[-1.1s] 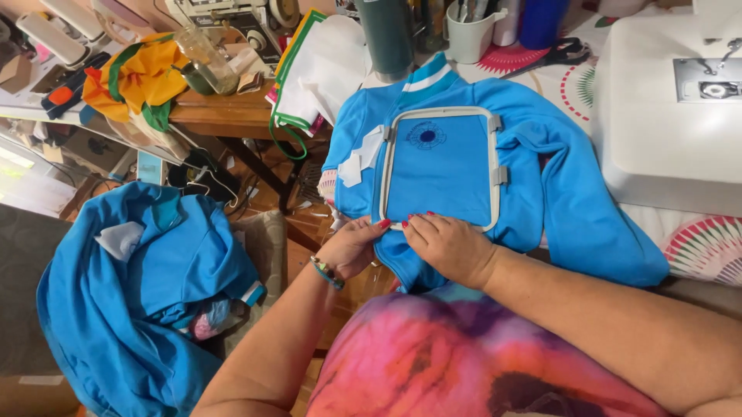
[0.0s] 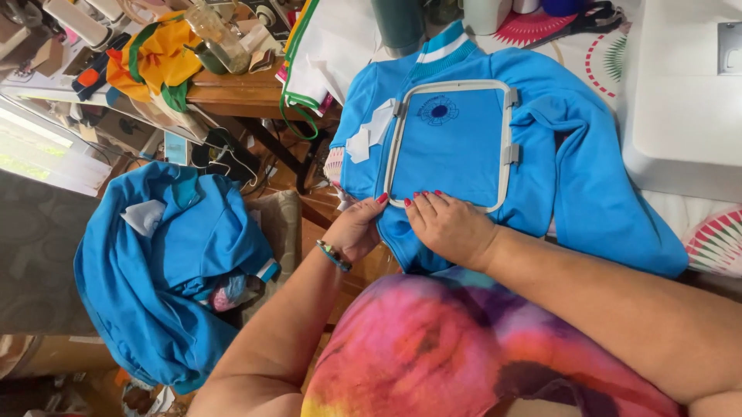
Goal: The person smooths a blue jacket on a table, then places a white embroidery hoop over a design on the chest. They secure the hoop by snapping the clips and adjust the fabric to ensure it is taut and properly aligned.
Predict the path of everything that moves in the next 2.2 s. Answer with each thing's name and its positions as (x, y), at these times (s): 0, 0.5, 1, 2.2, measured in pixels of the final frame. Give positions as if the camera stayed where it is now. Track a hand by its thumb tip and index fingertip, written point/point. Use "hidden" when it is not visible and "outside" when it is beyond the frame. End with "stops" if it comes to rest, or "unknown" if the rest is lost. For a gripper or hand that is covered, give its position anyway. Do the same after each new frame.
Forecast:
white embroidery hoop: (451, 146) (441, 146) (435, 147) (430, 143)
blue jacket with chest design: (493, 156) (481, 155) (473, 154) (465, 154)
left hand: (387, 189)/(395, 197) (387, 218)/(388, 215) (396, 209)/(397, 219) (371, 194)/(393, 205)
right hand: (413, 210)/(408, 201) (411, 210)/(403, 200) (416, 212)/(403, 199) (417, 228)/(395, 202)

